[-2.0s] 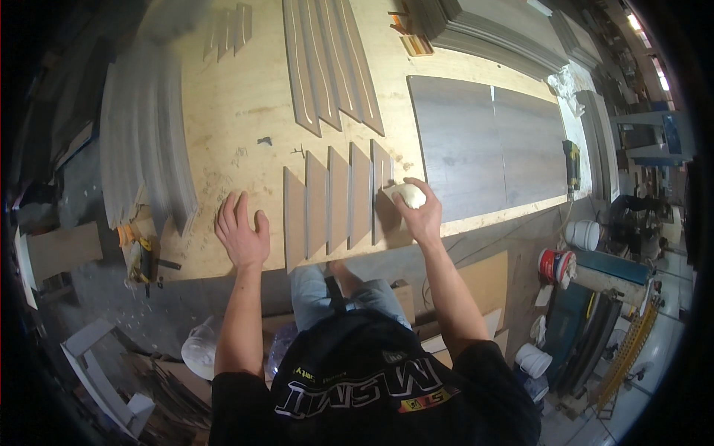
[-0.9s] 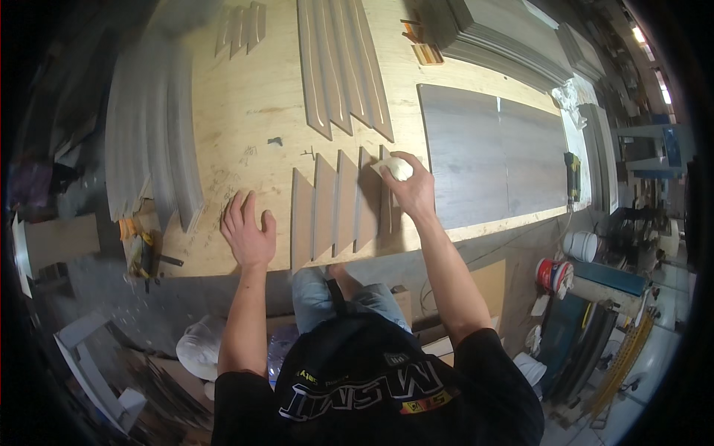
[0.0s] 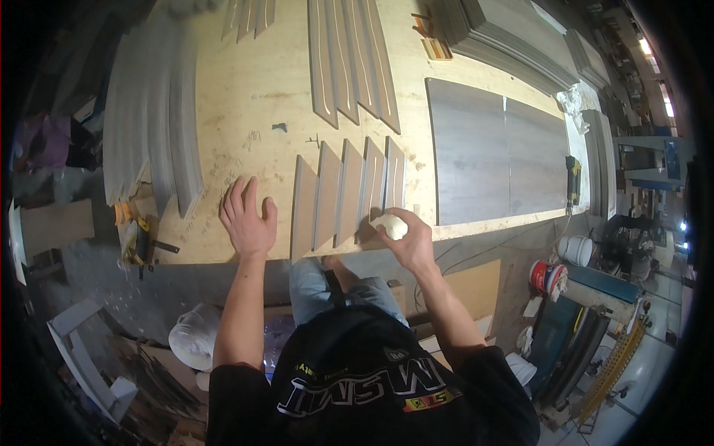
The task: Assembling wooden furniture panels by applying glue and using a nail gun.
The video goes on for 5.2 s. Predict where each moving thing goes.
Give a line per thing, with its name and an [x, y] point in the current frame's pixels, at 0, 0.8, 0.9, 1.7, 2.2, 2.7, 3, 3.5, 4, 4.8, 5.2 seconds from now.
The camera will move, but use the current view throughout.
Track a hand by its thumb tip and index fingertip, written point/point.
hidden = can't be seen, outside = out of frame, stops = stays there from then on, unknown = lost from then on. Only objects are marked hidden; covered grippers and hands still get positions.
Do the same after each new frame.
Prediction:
white glue bag: [393, 226] [375, 167] [376, 173] [374, 206] [378, 190] [348, 160] [346, 183] [333, 234] [323, 190] [311, 239] [312, 226]
right hand: [381, 228]/[390, 212] [365, 170]/[375, 155] [365, 176]/[376, 162] [364, 211]/[373, 192] [369, 193]/[378, 174] [343, 165]/[353, 150] [341, 188]/[350, 170] [336, 235]/[338, 216] [322, 193]/[330, 172] [317, 241]/[321, 221] [317, 226]/[320, 206]

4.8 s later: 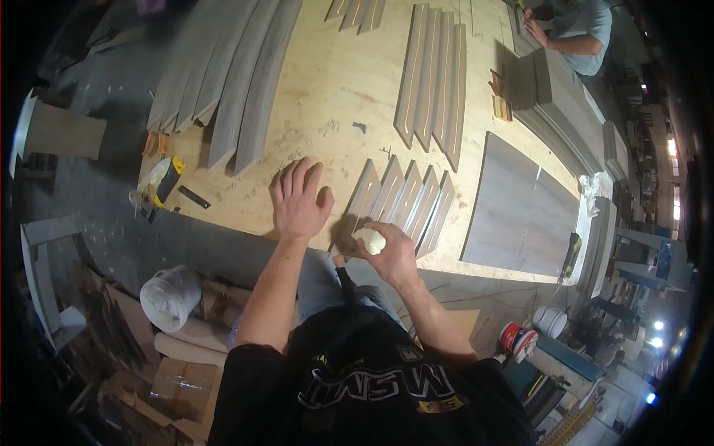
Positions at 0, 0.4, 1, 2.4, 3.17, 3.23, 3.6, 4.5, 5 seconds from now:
white glue bag: [370, 240] [378, 228] [382, 201] [263, 245] [249, 194] stops
gray wood-grain panel: [575, 98] [575, 98] [575, 98] [575, 98] [575, 98] [575, 98] [575, 98] [575, 118] [558, 217]
left hand: [326, 191]/[318, 165] [326, 191]/[318, 165] [327, 190]/[319, 164] [271, 245]/[264, 232] [232, 214]/[232, 207] [224, 218]/[227, 212] [338, 233]/[337, 239] [535, 117]/[547, 103] [510, 225]/[527, 215]
right hand: [360, 243]/[369, 226] [367, 229]/[375, 212] [373, 204]/[381, 187] [287, 242]/[275, 218] [302, 222]/[301, 201] [329, 238]/[330, 220] [426, 293]/[426, 281] [531, 274]/[528, 270] [558, 239]/[551, 236]

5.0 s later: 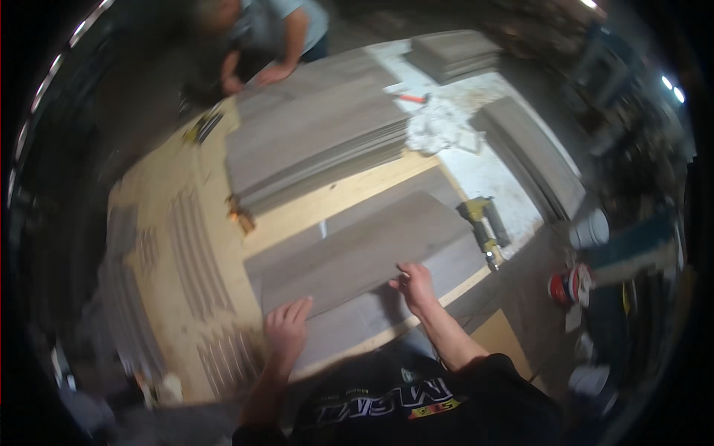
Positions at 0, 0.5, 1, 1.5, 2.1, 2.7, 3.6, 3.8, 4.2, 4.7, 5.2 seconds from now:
gray wood-grain panel: [363, 254] [370, 292] [368, 285] stops
long mitered trim strip: [210, 251] [210, 251] [210, 251] [209, 241] [263, 258] [371, 272] [379, 249] [375, 237] [375, 236] [368, 241] [347, 253]
left hand: [298, 320]/[304, 300] [305, 335]/[285, 330] [253, 313]/[233, 310] [249, 285]/[230, 285] [277, 368]/[273, 344] [319, 287]/[326, 270] [335, 294]/[334, 267] [333, 280]/[331, 256] [332, 275]/[330, 253] [336, 272]/[333, 252] [274, 298]/[264, 290]
right hand: [402, 262]/[396, 263] [445, 257]/[448, 239] [437, 256]/[441, 238] [350, 302]/[353, 283] [261, 298]/[263, 283] [352, 260]/[354, 266] [423, 226]/[427, 217] [418, 216]/[422, 207] [417, 215]/[423, 207] [422, 215]/[427, 208] [431, 206]/[434, 202]

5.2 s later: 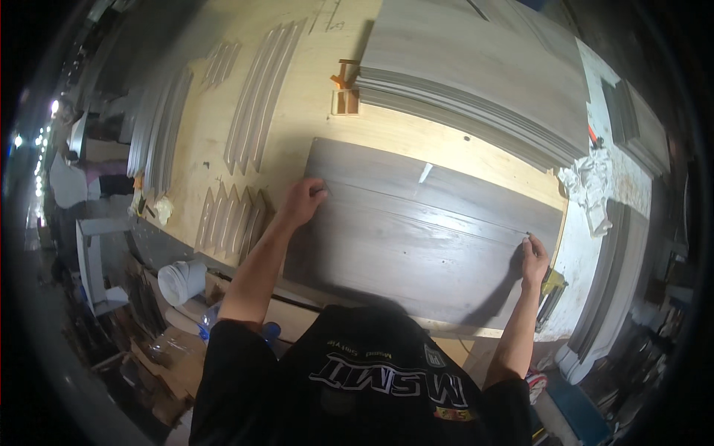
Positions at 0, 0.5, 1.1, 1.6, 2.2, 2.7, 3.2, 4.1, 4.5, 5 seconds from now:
short mitered trim strip: [204, 219] [204, 219] [204, 219] [207, 216] [442, 275] [516, 266] [514, 260] [510, 262] [511, 266] [508, 280]
left hand: [322, 194]/[318, 179] [330, 190]/[327, 178] [215, 240]/[209, 226] [215, 248]/[212, 240] [390, 310]/[401, 286] [483, 243]/[497, 225] [492, 247]/[506, 229] [487, 250]/[504, 230] [492, 241]/[505, 222] [497, 263]/[510, 266]
right hand: [526, 240]/[529, 236] [530, 238]/[533, 233] [523, 270]/[532, 261] [380, 242]/[388, 228] [457, 271]/[453, 249] [503, 273]/[518, 265] [499, 262]/[517, 251] [498, 261]/[514, 250] [513, 279]/[523, 271] [491, 296]/[502, 291]

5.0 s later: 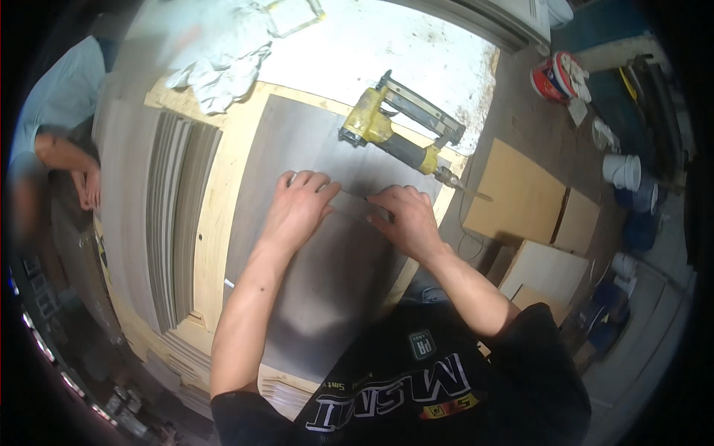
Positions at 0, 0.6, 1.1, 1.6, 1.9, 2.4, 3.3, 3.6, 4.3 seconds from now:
long mitered trim strip: [205, 364] [205, 364] [205, 364] [205, 364] [205, 364] [198, 361] [178, 351] [289, 359] [357, 298]
left hand: [328, 212]/[337, 188] [324, 215]/[333, 190] [316, 235]/[314, 202] [287, 356]/[283, 354] [254, 376]/[246, 377] [244, 371]/[240, 372] [334, 382]/[314, 372] [333, 364]/[308, 360] [351, 333]/[329, 326]
right hand: [375, 219]/[373, 201] [372, 225]/[370, 208] [405, 203]/[402, 185] [400, 217]/[396, 206] [356, 294]/[356, 283] [330, 354]/[326, 346] [286, 370]/[261, 339] [372, 320]/[340, 312] [379, 287]/[356, 282]

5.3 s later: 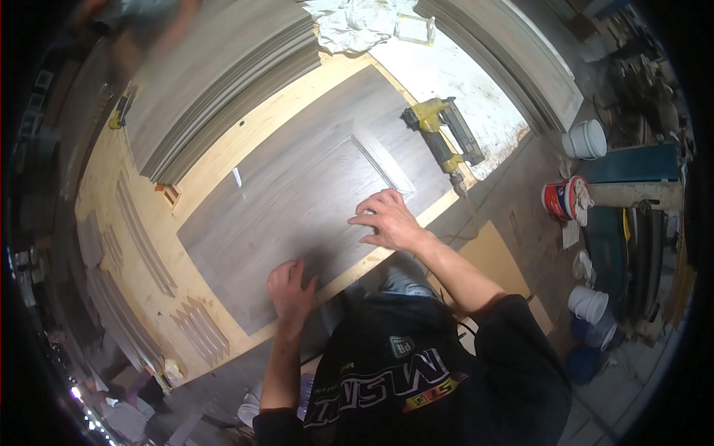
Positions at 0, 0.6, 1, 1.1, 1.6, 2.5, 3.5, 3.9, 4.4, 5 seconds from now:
gray wood-grain panel: [315, 217] [315, 217] [310, 225] [312, 226] [335, 230] stops
long mitered trim strip: [281, 184] [281, 184] [281, 191] [282, 192] [304, 186] stops
short mitered trim strip: [384, 159] [384, 159] [383, 163] [383, 164] [394, 186] [388, 190] [391, 192] [389, 191] [385, 188] [384, 184]
long mitered trim strip: [338, 248] [338, 244] [337, 255] [337, 257] [346, 268] [360, 261] [369, 260] stops
yellow pneumatic nail gun: [443, 134] [443, 134] [443, 134] [443, 134] [443, 134] [443, 134] [443, 134] [443, 134] [448, 136] [440, 275]
left hand: [313, 280]/[302, 262] [300, 279]/[282, 262] [245, 283]/[222, 281] [246, 286]/[224, 283] [275, 286]/[251, 264] [399, 239]/[412, 211] [403, 217]/[410, 203] [404, 232]/[415, 203] stops
right hand: [368, 241]/[354, 224] [371, 220]/[364, 199] [388, 185]/[392, 156] [391, 192]/[395, 163] [425, 219]/[437, 203] [417, 236]/[418, 225] [411, 236]/[417, 232] [440, 223]/[445, 218] [429, 138]/[436, 116] [436, 287]/[448, 257]

